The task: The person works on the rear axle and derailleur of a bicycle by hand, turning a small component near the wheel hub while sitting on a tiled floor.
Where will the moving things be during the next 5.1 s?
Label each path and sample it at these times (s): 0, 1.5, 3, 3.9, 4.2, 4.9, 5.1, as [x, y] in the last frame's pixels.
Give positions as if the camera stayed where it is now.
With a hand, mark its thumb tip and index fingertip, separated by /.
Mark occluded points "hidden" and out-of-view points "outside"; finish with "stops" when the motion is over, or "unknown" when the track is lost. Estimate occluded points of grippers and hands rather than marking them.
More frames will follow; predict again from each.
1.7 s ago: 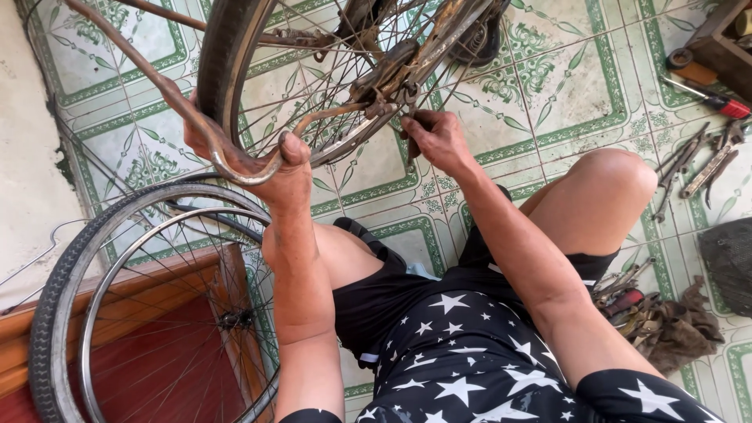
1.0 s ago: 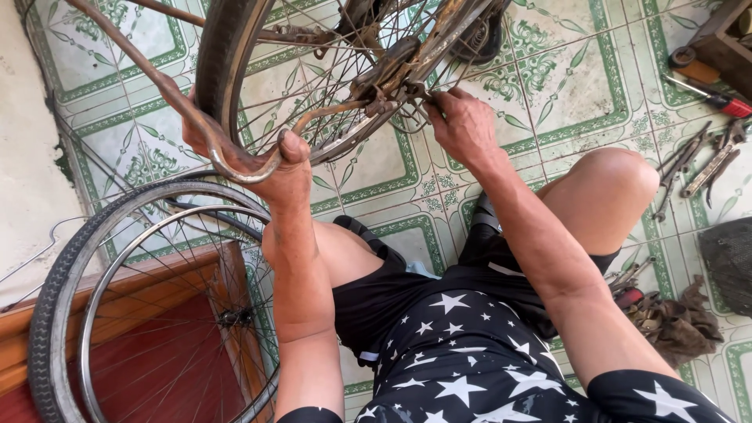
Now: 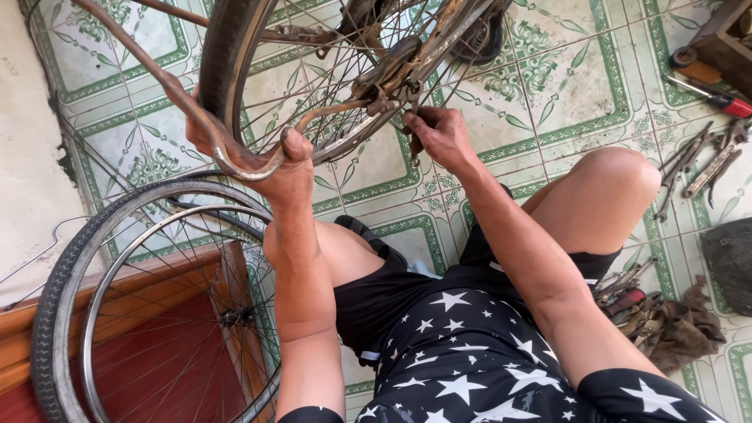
metal combination wrench: [415, 127] [416, 126] [413, 128] [439, 117] [453, 101] [427, 124] [430, 120]
right hand: [408, 115]/[408, 125] [410, 115]/[410, 125] [410, 114]/[409, 131] [427, 112]/[427, 109] [439, 100]/[440, 94] [417, 113]/[419, 113] [420, 111]/[421, 110]

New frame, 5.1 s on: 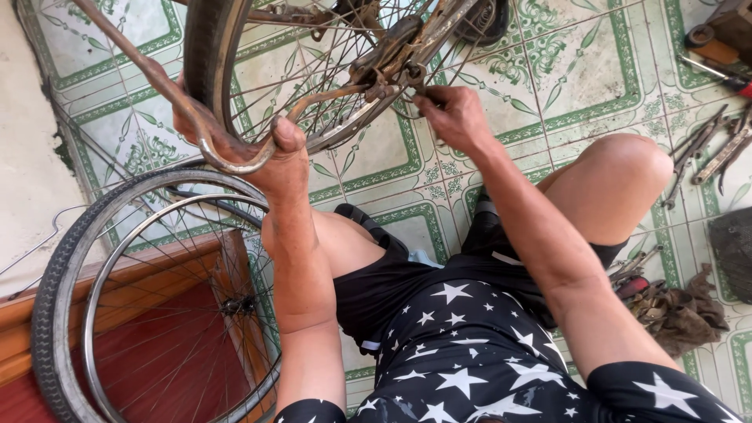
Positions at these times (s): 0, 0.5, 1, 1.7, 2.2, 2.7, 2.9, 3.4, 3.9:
metal combination wrench: [430, 106] [451, 86] [432, 114] [416, 117] [413, 115] [445, 91] [454, 71] [435, 113] [448, 93]
right hand: [419, 97]/[421, 95] [432, 87]/[431, 82] [424, 107]/[425, 106] [408, 101]/[407, 111] [408, 100]/[406, 116] [431, 89]/[433, 83] [440, 75]/[443, 65] [424, 104]/[426, 101] [433, 93]/[432, 87]

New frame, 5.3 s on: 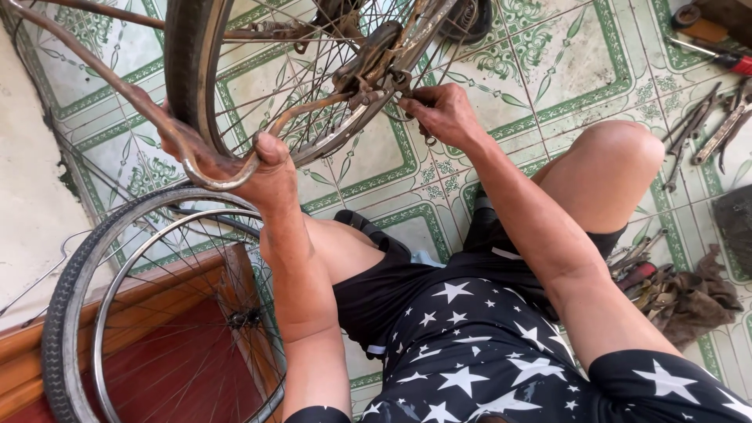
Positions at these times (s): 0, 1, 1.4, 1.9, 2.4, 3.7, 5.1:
metal combination wrench: [417, 110] [436, 64] [445, 97] [410, 110] [433, 78] [420, 105] [399, 126]
right hand: [403, 102]/[407, 100] [420, 76]/[423, 68] [423, 95]/[424, 87] [399, 102]/[400, 99] [421, 85]/[422, 81] [403, 101]/[408, 96] [390, 108]/[394, 124]

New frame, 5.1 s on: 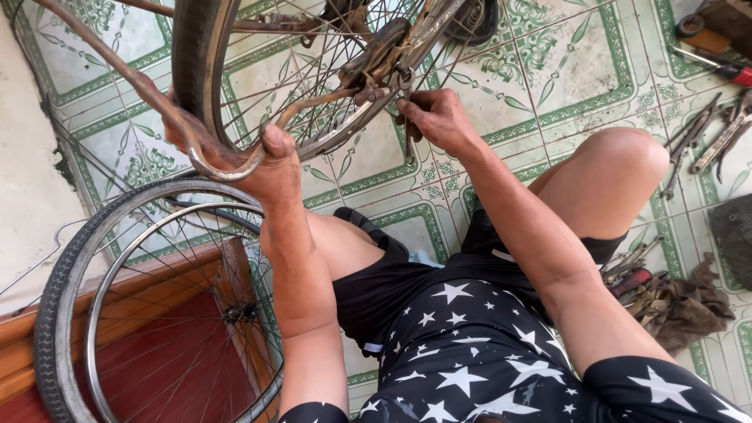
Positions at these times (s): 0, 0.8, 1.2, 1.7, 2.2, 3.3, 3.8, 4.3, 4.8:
metal combination wrench: [408, 121] [441, 80] [422, 118] [415, 110] [438, 87] [435, 99] [453, 50] [421, 115] [404, 123]
left hand: [272, 136]/[167, 111] [271, 135]/[170, 119] [272, 137]/[165, 112] [273, 135]/[164, 112] [274, 138]/[173, 116] [270, 138]/[174, 125] [266, 135]/[169, 117] [266, 133]/[164, 114] [268, 136]/[161, 111]
right hand: [400, 103]/[402, 119] [426, 82]/[427, 73] [415, 105]/[414, 102] [405, 98]/[406, 98] [421, 91]/[425, 87] [413, 100]/[414, 96] [433, 66]/[438, 59] [412, 101]/[413, 101] [399, 99]/[399, 114]

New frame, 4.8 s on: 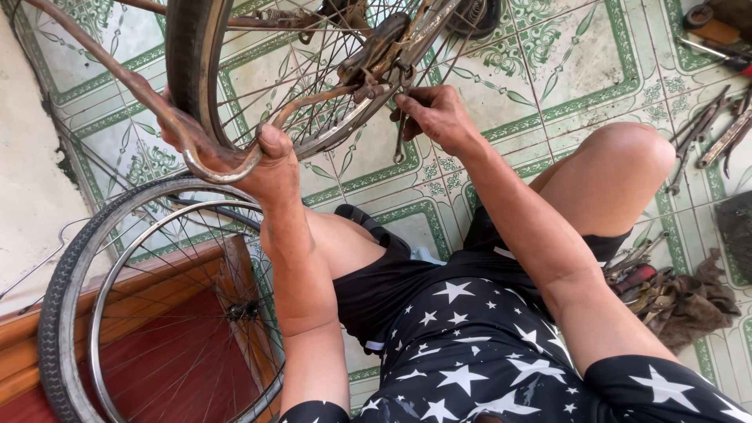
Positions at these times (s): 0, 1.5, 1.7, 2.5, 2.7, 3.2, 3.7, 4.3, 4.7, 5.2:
metal combination wrench: [403, 121] [421, 99] [432, 88] [450, 90] [427, 110] [430, 94] [438, 67] [425, 98] [438, 71] [436, 76]
right hand: [398, 97]/[398, 112] [406, 94]/[410, 89] [408, 94]/[411, 88] [426, 92]/[430, 86] [413, 100]/[415, 94] [410, 93]/[409, 89] [420, 77]/[421, 67] [407, 97]/[409, 89] [419, 79]/[424, 76] [420, 81]/[422, 73]

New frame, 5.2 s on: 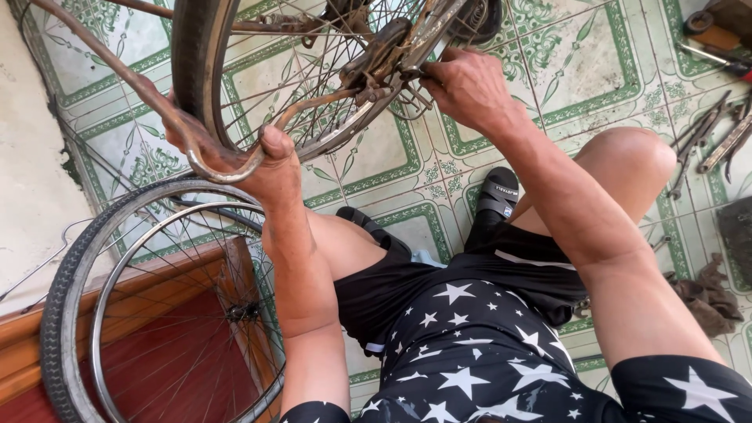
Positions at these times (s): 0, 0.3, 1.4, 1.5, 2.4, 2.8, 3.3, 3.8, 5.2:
metal combination wrench: [442, 76] [443, 104] [442, 70] [443, 70] [437, 98] [435, 85] [443, 57] [435, 100] [454, 99]
right hand: [425, 81]/[427, 73] [425, 98]/[423, 90] [427, 79]/[434, 67] [427, 77]/[430, 64] [422, 96]/[422, 89] [419, 91]/[420, 81] [428, 72]/[431, 61] [420, 99]/[419, 92] [432, 98]/[429, 92]

